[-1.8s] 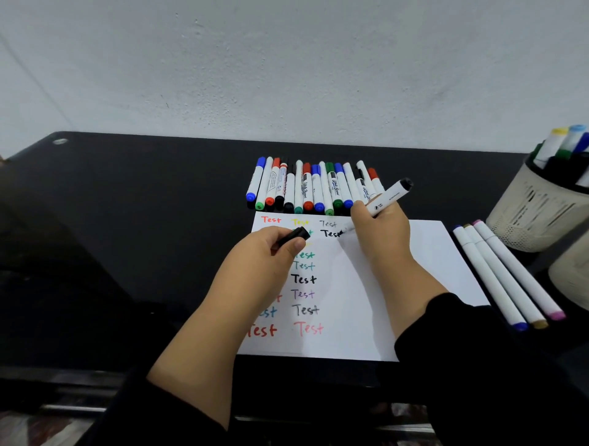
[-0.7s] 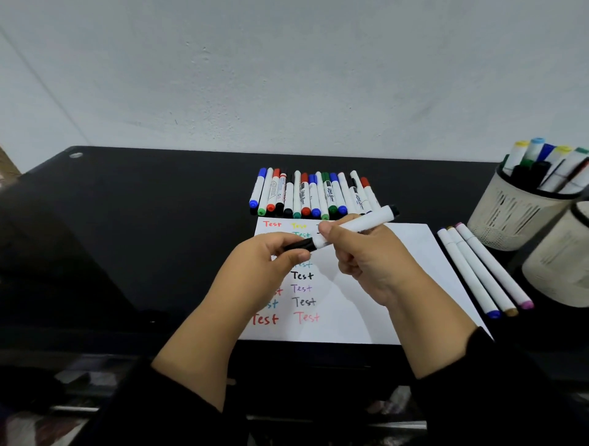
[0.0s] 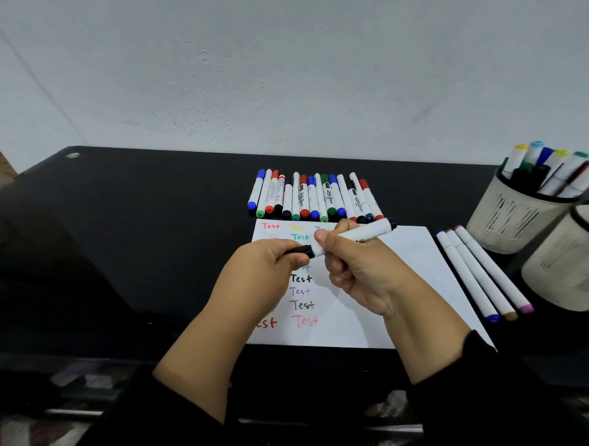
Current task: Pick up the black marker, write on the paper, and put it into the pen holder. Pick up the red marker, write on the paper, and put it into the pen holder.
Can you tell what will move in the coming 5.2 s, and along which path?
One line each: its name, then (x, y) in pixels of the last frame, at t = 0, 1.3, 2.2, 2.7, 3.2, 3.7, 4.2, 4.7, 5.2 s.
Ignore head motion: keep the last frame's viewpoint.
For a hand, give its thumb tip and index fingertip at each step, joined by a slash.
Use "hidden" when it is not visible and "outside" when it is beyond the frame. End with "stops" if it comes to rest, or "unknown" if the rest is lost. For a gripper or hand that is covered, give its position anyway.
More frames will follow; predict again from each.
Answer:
white marker with black ends: (348, 237) (360, 249) outside outside outside outside stops
black marker cap: (300, 251) (321, 246) outside outside outside outside stops
white marker with red ends: (371, 200) (371, 200) (371, 200) (371, 200) (371, 200) (371, 200) (371, 198) (388, 212) (370, 247)
red marker cap: (364, 185) (364, 185) (364, 185) (364, 185) (364, 185) (364, 185) (364, 183) (352, 214) (329, 257)
left hand: (302, 247)/(312, 245) (325, 245)/(326, 223) (423, 283)/(399, 243) (422, 283)/(397, 244) (417, 282)/(393, 243) (357, 260)/(339, 222) (352, 260)/(338, 220) (355, 226)/(334, 197) (328, 248)/(335, 259)
right hand: (314, 234)/(338, 243) (349, 248)/(344, 226) outside outside (569, 205)/(570, 201) (404, 202)/(404, 198) (372, 211)/(378, 197) (424, 199)/(405, 208) (406, 220)/(396, 234)

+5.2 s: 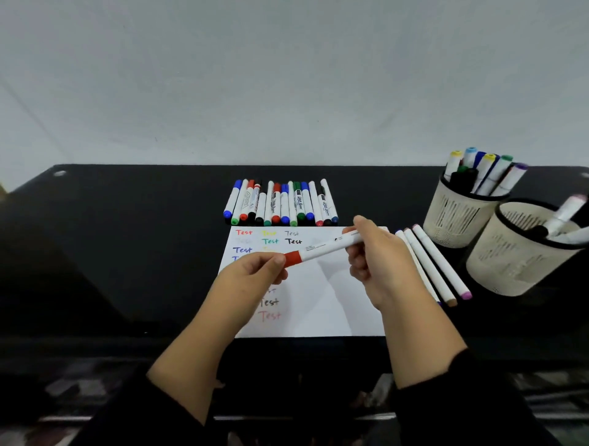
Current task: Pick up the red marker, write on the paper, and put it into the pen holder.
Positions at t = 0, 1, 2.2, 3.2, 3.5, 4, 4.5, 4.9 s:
white marker with red ends: (324, 248) (315, 254) (307, 245) (294, 246) (294, 246) (293, 246) (335, 231) (332, 228)
red marker cap: (292, 258) (281, 274) (281, 267) (271, 274) (275, 275) (267, 267) (244, 268) (246, 252)
left hand: (282, 250)/(289, 260) (285, 271)/(287, 274) (279, 262)/(282, 280) (263, 264)/(281, 283) (271, 267)/(283, 293) (267, 261)/(268, 280) (248, 261)/(249, 267) (254, 246)/(252, 246)
right hand: (352, 222)/(342, 236) (293, 240)/(298, 251) (292, 234)/(293, 244) (276, 232)/(281, 244) (273, 236)/(275, 253) (280, 239)/(279, 247) (320, 226)/(319, 232) (317, 212)/(311, 227)

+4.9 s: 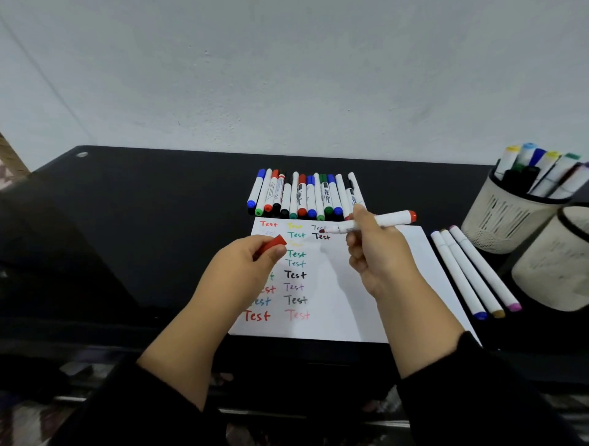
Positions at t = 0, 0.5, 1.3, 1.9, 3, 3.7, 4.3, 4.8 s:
white marker with red ends: (368, 223) (353, 222) (350, 224) (354, 224) (363, 222) (340, 210) (319, 219) (321, 231)
left hand: (285, 239)/(280, 238) (285, 235)/(280, 231) (289, 236)/(286, 236) (289, 237)/(288, 238) (287, 239)/(284, 236) (288, 243)/(290, 233) (291, 245)/(290, 224) (287, 248)/(290, 247)
right hand: (354, 205)/(346, 221) (336, 213)/(342, 229) (332, 217)/(341, 232) (338, 219)/(345, 232) (351, 218)/(353, 224) (314, 202)/(325, 216) (290, 213)/(302, 222) (298, 221)/(319, 233)

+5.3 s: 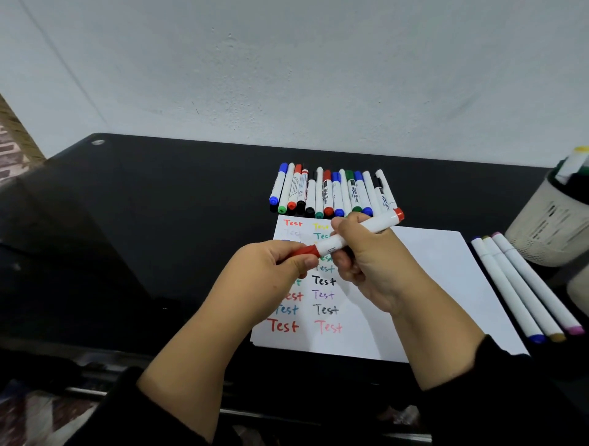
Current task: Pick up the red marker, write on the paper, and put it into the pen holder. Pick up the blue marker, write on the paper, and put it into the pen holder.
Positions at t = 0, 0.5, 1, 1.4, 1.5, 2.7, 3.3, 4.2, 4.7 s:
white marker with red ends: (352, 235) (329, 246) (383, 258) outside outside hidden outside stops
red marker cap: (306, 252) (288, 251) (351, 255) outside outside hidden outside stops
white marker with dark blue ends: (387, 191) (387, 191) (387, 191) (387, 191) (387, 191) (387, 191) (387, 191) (406, 178) (356, 238)
white marker cap with dark blue tip: hidden hidden hidden (396, 214) (396, 214) (396, 214) (396, 214) (424, 196) (410, 274)
left hand: (317, 249)/(321, 253) (303, 253)/(305, 242) (347, 261)/(347, 241) (463, 269)/(450, 237) (471, 278)/(454, 245) (450, 289)/(429, 253) (372, 258)/(353, 223) (362, 258)/(345, 221) (352, 229)/(356, 233)
right hand: (330, 219)/(342, 236) (339, 234)/(339, 231) (377, 249)/(366, 231) outside outside outside (439, 208)/(439, 209) (414, 197)/(417, 184) (399, 276)/(407, 255)

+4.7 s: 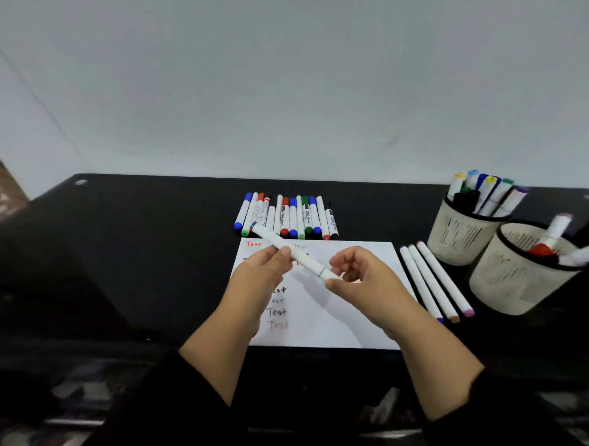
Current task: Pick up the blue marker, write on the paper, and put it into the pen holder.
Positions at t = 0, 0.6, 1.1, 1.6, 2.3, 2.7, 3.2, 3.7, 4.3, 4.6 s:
white marker with dark blue ends: (295, 253) (284, 265) (316, 245) (325, 233) (327, 244) (328, 244) (305, 260) (310, 241) (353, 238) (347, 238)
white marker cap with dark blue tip: (329, 277) (304, 299) (323, 280) (302, 268) (290, 271) (310, 285) (279, 269) (275, 268) (264, 282) hidden
left hand: (287, 245)/(292, 249) (278, 255)/(279, 252) (290, 257)/(291, 255) (304, 270)/(306, 266) (290, 271)/(291, 259) (293, 258)/(289, 243) (281, 263)/(281, 254) (278, 255)/(280, 259) (265, 268)/(274, 288) (275, 264)/(278, 266)
right hand: (324, 279)/(327, 262) (302, 273)/(298, 280) (318, 258)/(305, 262) (314, 252)/(301, 249) (319, 249)/(309, 244) (320, 238)/(313, 241) (307, 255)/(296, 242) (307, 237)/(308, 256) (340, 228)/(340, 241) (333, 227)/(324, 241)

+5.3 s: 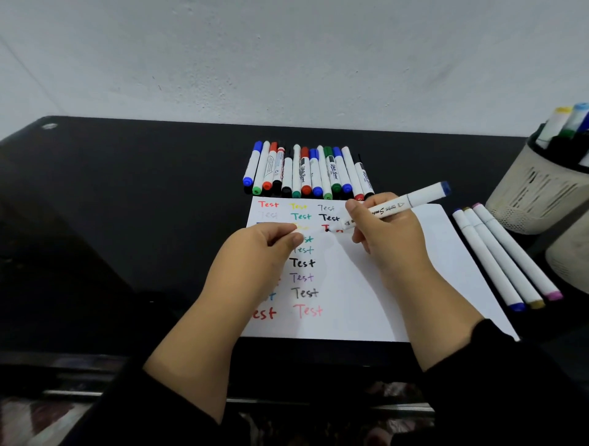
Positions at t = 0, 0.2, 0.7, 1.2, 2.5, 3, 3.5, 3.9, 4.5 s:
white marker with dark blue ends: (389, 208) (391, 214) (383, 216) (390, 215) (404, 213) (416, 211) (408, 209) (407, 198) (376, 214)
left hand: (298, 225)/(296, 218) (297, 226)/(294, 219) (297, 226)/(296, 218) (298, 226)/(295, 219) (301, 227)/(300, 220) (307, 228)/(306, 221) (317, 232)/(318, 224) stops
right hand: (348, 200)/(358, 209) (344, 202)/(363, 213) (345, 208)/(365, 222) (355, 214)/(373, 221) (373, 215)/(390, 222) (377, 209)/(398, 218) (356, 205)/(384, 217) (353, 196)/(381, 208) (328, 224)/(335, 224)

